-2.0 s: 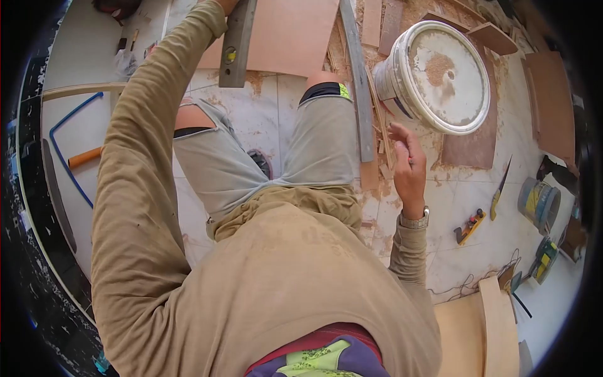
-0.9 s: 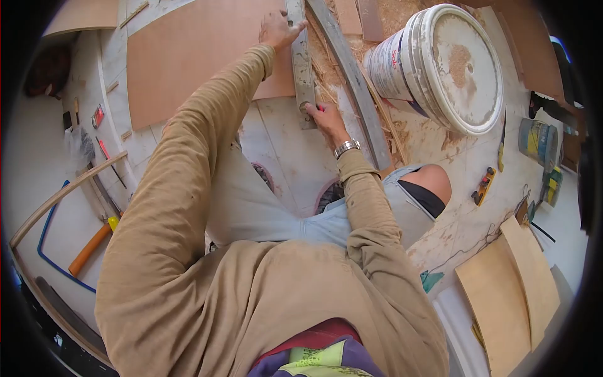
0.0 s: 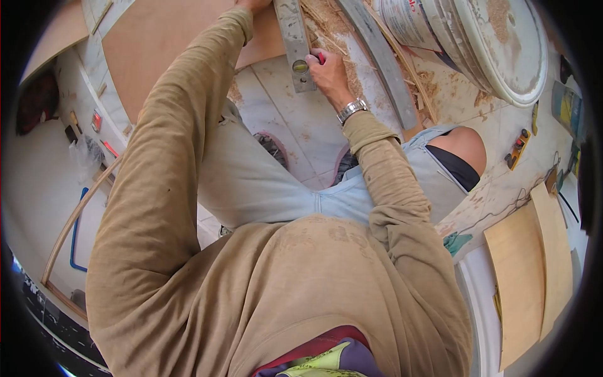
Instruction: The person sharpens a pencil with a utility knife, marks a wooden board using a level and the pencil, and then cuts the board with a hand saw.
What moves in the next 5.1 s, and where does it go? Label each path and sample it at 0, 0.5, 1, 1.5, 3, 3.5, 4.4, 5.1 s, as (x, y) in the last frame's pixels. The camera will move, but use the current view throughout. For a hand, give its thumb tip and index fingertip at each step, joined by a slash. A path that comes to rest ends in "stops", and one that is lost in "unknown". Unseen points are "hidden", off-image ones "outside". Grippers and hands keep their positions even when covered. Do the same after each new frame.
metal spirit level: (290, 24) (289, 22) (290, 18) outside outside outside (289, 11) outside

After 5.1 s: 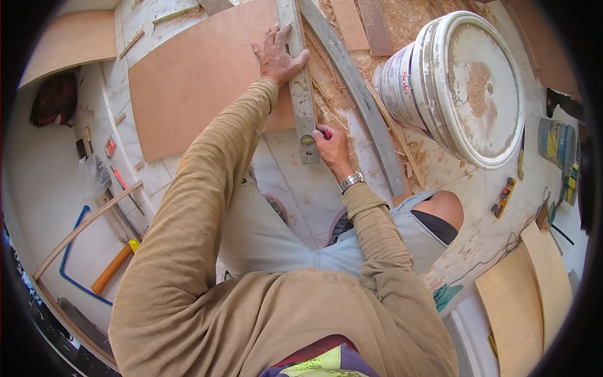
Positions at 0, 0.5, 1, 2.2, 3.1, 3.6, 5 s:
metal spirit level: (297, 62) (298, 63) (301, 74) (297, 58) (293, 48) (299, 72) (297, 64)
red pencil: (325, 133) (325, 132) (326, 131) (349, 90) (302, 12) (305, 38) (301, 19)
right hand: (315, 132)/(316, 131) (315, 131)/(316, 131) (315, 132)/(316, 129) (351, 82)/(342, 94) (299, 7)/(298, 2) (303, 41)/(302, 38) (302, 24)/(301, 20)

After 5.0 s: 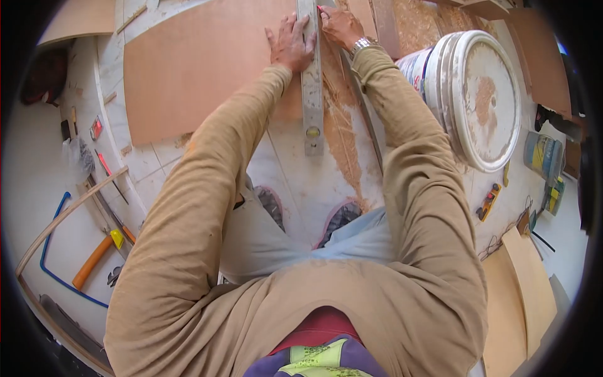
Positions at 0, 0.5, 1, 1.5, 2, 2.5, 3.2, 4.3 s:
metal spirit level: (311, 55) (305, 30) hidden hidden hidden hidden hidden hidden
red pencil: (321, 11) (338, 191) (327, 242) (270, 171) (266, 148) (267, 271) hidden (129, 218)
large reddish plywood board: (212, 66) (212, 66) (212, 66) (212, 66) (212, 66) (212, 66) (212, 66) (221, 79)
left hand: (314, 34)/(305, 17) (326, 74)/(304, 44) unknown
right hand: (322, 16)/(320, 12) (349, 194)/(344, 193) (338, 245)/(328, 239) (281, 171)/(285, 162) (278, 154)/(281, 150) (309, 267)/(302, 257) (287, 299)/(295, 288) (324, 95)/(329, 94)

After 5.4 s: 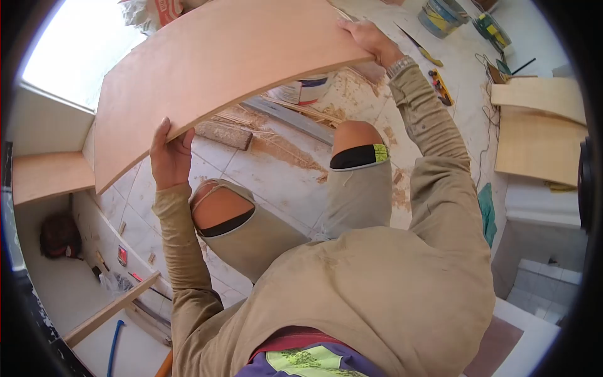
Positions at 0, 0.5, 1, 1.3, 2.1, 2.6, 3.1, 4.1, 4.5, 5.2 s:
large reddish plywood board: (221, 61) (275, 54) (276, 59) (293, 42) (297, 32) (296, 29) (301, 36) (287, 48) (276, 67) (287, 41)
hand saw with yellow handle: (421, 48) (421, 48) (421, 48) (421, 48) (421, 48) (421, 48) (420, 50) (368, 2) (361, 5) (357, 2)
left hand: (161, 129)/(168, 121) (270, 74)/(276, 74) (291, 83)/(301, 86) (338, 105)/(341, 112) (341, 28)/(321, 16) (340, 21)/(319, 14) (338, 20)/(316, 14) (254, 107)/(254, 119) (394, 91)/(395, 105) (544, 53)/(546, 63)
right hand: (338, 19)/(334, 34) (419, 84)/(410, 89) (413, 135)/(415, 134) (434, 185)/(437, 185) (447, 77)/(446, 82) (430, 75)/(433, 79) (426, 67)/(430, 67) (369, 24)/(378, 29) (371, 27)/(377, 29) (371, 24)/(374, 25)

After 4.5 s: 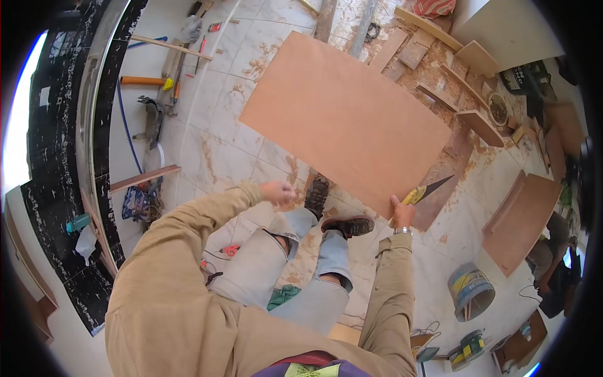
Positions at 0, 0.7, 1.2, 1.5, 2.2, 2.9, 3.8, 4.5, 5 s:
large reddish plywood board: (344, 118) (352, 123) (360, 129) (359, 128) (363, 125) (344, 118) (365, 130) stops
hand saw with yellow handle: (424, 191) (426, 186) (428, 182) (426, 185) (428, 178) (443, 177) (432, 178) (449, 163) (442, 159)
left hand: (291, 197)/(290, 199) (279, 316)/(272, 309) (194, 213)/(194, 213) (372, 126)/(368, 124) (414, 105)/(408, 91) (435, 123)/(433, 114) (396, 145)/(406, 140) (439, 120)/(434, 116) (441, 116)/(434, 116)
right hand: (393, 196)/(400, 204) (392, 196)/(401, 201) (393, 198)/(401, 201) (392, 198)/(400, 202) (397, 191)/(402, 197) (435, 191)/(440, 195) (420, 182)/(420, 187) (445, 181)/(438, 180) (439, 178)/(438, 173)

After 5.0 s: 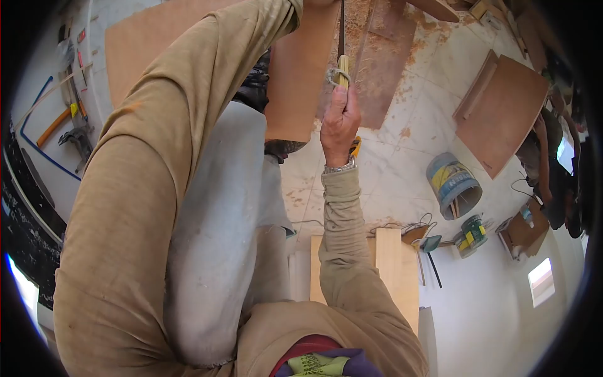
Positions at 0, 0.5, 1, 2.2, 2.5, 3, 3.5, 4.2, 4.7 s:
hand saw with yellow handle: (342, 57) (342, 51) (342, 45) (345, 29) (344, 40) (344, 26) (344, 31) (341, 57) (340, 54)

